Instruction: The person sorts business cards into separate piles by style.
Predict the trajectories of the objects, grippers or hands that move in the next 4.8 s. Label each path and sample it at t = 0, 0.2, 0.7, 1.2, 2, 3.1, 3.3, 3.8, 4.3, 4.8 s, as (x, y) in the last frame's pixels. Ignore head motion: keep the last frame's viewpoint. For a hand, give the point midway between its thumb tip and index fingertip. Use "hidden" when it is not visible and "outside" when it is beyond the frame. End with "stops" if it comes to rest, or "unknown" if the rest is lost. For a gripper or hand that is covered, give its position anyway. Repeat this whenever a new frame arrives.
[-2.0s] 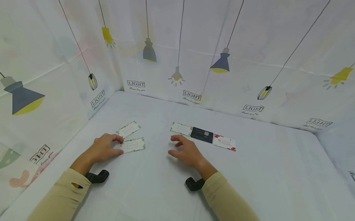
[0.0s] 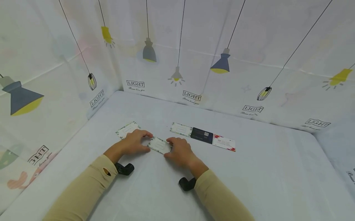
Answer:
white business card with green leaf border: (160, 145) (160, 147) (164, 145) (172, 135) (181, 129) stops
left hand: (157, 143) (159, 143) (162, 141) (170, 133) (179, 128) (179, 126) (179, 126) (166, 126) (137, 128) (127, 131)
right hand: (171, 146) (171, 146) (174, 144) (183, 137) (192, 130) (193, 129) (193, 129) (199, 130) (198, 130) (193, 130)

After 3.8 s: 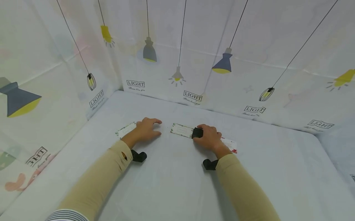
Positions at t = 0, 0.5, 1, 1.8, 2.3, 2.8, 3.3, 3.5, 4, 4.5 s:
white business card with green leaf border: (126, 130) (126, 130) (128, 130) (133, 129) (147, 133) (163, 137) (171, 137) (174, 134) (181, 130) (183, 129)
left hand: (166, 127) (137, 129) (127, 132) (131, 131) (145, 133) (160, 136) (167, 135) (171, 133) (176, 127) (179, 127)
right hand: (200, 131) (199, 131) (193, 131) (189, 133) (185, 136) (179, 137) (183, 136) (186, 134) (192, 132) (194, 132)

